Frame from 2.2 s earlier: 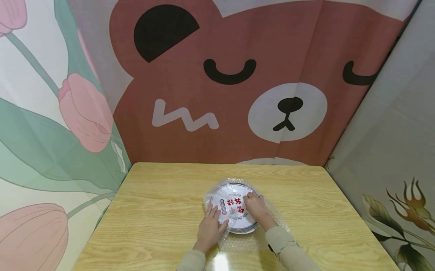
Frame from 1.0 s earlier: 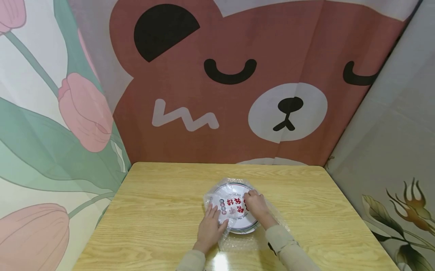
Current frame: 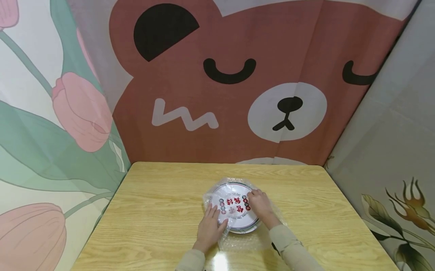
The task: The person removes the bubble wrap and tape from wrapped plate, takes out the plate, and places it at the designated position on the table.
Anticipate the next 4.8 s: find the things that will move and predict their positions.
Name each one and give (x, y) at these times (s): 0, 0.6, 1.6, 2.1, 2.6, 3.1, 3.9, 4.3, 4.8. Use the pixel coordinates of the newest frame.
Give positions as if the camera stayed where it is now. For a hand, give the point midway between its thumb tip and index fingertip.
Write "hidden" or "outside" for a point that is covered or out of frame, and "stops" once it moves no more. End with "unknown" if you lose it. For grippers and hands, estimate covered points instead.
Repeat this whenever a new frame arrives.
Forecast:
right hand: (252, 198) (257, 197) (261, 197) (264, 199) (267, 195) (269, 193) (274, 192) (274, 196) (274, 200)

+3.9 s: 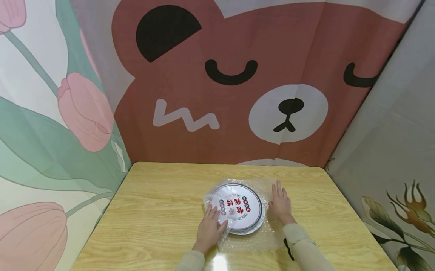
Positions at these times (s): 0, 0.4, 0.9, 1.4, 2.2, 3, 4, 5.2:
right hand: (274, 194) (275, 197) (274, 202) (274, 202) (275, 203) (275, 201) (266, 197) (254, 205)

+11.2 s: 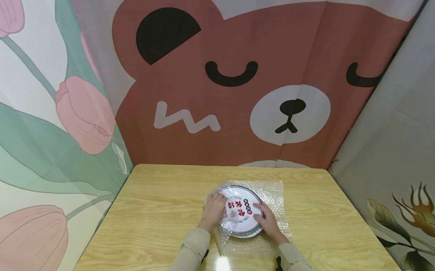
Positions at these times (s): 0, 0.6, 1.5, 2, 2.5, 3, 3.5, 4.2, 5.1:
left hand: (227, 203) (226, 203) (224, 202) (225, 201) (225, 201) (225, 193) (223, 193) (219, 193) (215, 195)

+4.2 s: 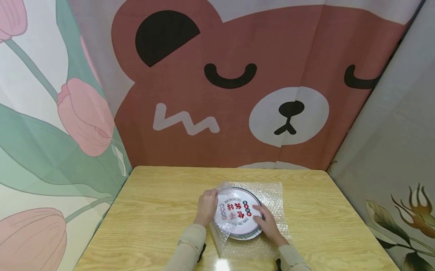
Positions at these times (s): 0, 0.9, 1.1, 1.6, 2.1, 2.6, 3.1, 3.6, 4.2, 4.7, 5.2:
left hand: (219, 195) (215, 197) (213, 197) (211, 195) (207, 193) (204, 194) (204, 195) (202, 193) (201, 193) (201, 194) (202, 190)

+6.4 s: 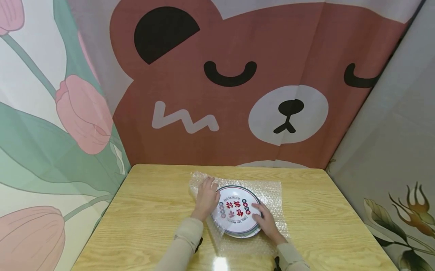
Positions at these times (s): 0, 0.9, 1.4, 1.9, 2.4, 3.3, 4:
left hand: (219, 189) (230, 206) (233, 210) (233, 215) (232, 220) (232, 219) (233, 215)

